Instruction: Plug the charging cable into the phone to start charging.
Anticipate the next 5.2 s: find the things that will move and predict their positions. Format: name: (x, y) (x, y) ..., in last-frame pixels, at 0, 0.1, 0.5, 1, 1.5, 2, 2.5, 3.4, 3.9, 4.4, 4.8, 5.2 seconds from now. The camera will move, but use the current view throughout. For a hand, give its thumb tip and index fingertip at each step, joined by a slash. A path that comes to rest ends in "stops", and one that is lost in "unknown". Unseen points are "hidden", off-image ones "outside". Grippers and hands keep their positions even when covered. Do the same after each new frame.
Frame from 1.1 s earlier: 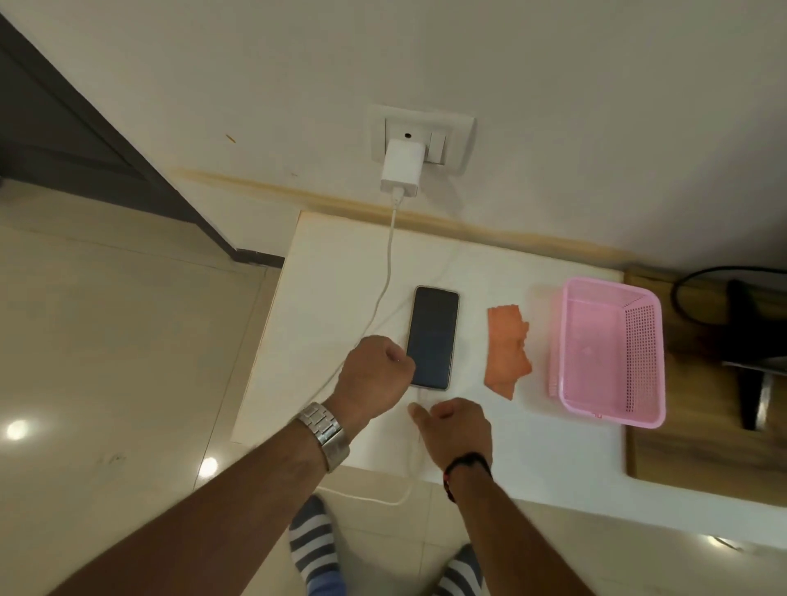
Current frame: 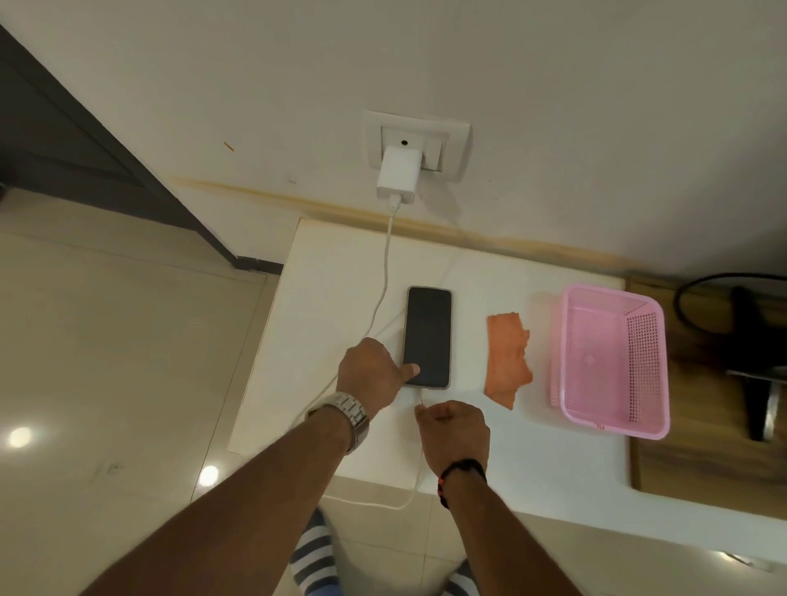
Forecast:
white charging cable: (320, 394) (321, 393) (312, 392) (315, 387) (319, 389) (321, 389) (321, 389) (334, 377) (333, 380) (334, 379) (277, 327) (228, 355)
left hand: (416, 365)/(389, 383) (420, 361)/(386, 380) (354, 198)/(362, 228) (394, 176)/(397, 194) (394, 175)/(399, 193) (323, 258)/(338, 281) (326, 282)/(340, 298) (342, 391)/(321, 381) (337, 390)/(323, 389) (329, 393)/(321, 395) (277, 332)/(277, 333) (268, 272)/(272, 278)
right hand: (423, 399)/(421, 413) (420, 402)/(422, 414) (410, 255)/(409, 266) (389, 209)/(386, 223) (388, 210)/(384, 234) (470, 183)/(447, 173) (454, 185)/(442, 160) (477, 355)/(471, 354) (475, 385)/(469, 384) (466, 409)/(461, 409) (436, 417)/(435, 425) (415, 427)/(421, 439)

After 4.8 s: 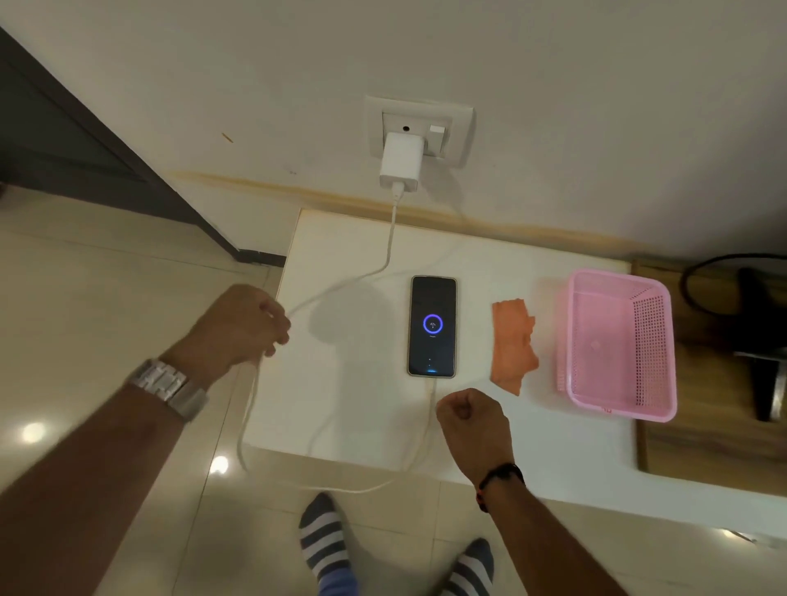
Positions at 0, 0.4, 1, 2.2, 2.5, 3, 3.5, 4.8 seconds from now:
white charging cable: (283, 320) (235, 348) (277, 294) (274, 310) (274, 310) (274, 312) (275, 312) (308, 298)
orange cloth: (513, 345) (513, 345) (513, 345) (513, 345) (513, 345) (513, 345) (513, 345) (582, 337)
left hand: (283, 325)/(283, 326) (271, 264)/(275, 271) (296, 209)/(299, 211) (399, 352)/(392, 363) (395, 344)/(401, 339) (406, 375)/(402, 343) (403, 369)/(402, 338) (556, 313)/(559, 295)
right hand: (443, 405)/(443, 413) (422, 416)/(428, 427) (415, 413)/(419, 424) (430, 389)/(440, 388) (459, 371)/(455, 344) (416, 402)/(419, 406) (418, 395)/(421, 401) (576, 370)/(587, 376)

